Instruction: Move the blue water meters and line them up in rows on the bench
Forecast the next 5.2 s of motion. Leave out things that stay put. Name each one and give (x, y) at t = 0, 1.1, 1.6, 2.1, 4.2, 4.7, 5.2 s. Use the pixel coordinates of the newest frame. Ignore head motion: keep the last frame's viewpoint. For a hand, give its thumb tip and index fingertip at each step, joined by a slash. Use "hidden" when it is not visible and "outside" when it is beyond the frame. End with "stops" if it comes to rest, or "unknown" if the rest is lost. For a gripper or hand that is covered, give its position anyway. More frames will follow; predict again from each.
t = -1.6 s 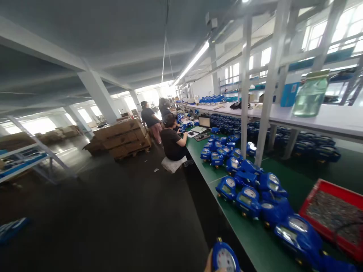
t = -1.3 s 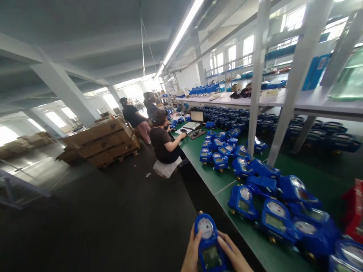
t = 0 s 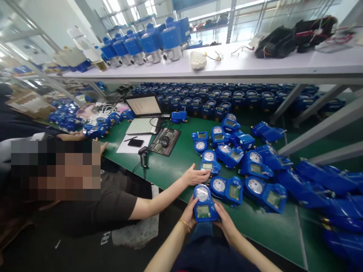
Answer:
blue water meter: (204, 204) hidden (178, 152) (181, 140) stops
blue water meter: (227, 190) (212, 179) (196, 150) (199, 144) stops
blue water meter: (265, 193) (265, 193) (265, 193) (259, 189) (204, 167) (206, 168) (184, 173)
blue water meter: hidden hidden hidden outside outside outside (259, 217)
right hand: (215, 203)/(210, 198) (210, 177)/(217, 168) (192, 160)/(203, 151) (241, 183)/(255, 166) (231, 168)/(231, 166) unknown

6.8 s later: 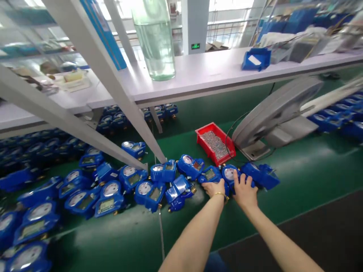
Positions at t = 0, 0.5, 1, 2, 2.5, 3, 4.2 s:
blue water meter: (28, 258) (28, 258) (28, 258) outside outside stops
blue water meter: hidden (200, 236) outside outside stops
blue water meter: (233, 178) (183, 214) (121, 257) outside (49, 270) (55, 265) (55, 265)
blue water meter: (261, 175) (261, 175) (261, 175) (261, 175) (261, 175) hidden (144, 246)
blue water meter: (179, 192) (179, 192) (179, 192) (179, 192) (179, 192) (186, 199) (122, 258)

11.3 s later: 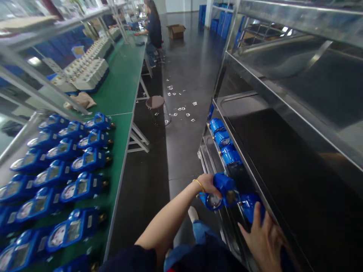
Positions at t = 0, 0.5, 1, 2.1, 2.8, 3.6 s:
blue water meter: (218, 191) outside outside outside outside outside
left hand: (223, 199)/(215, 183) outside outside outside outside outside
right hand: (243, 218)/(256, 202) outside outside outside outside outside

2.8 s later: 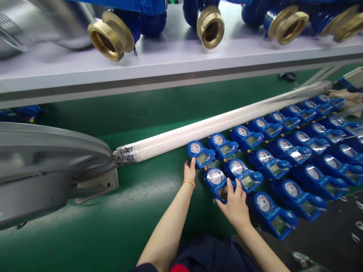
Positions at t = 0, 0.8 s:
left hand: (193, 159)/(191, 160) (194, 153)/(189, 152)

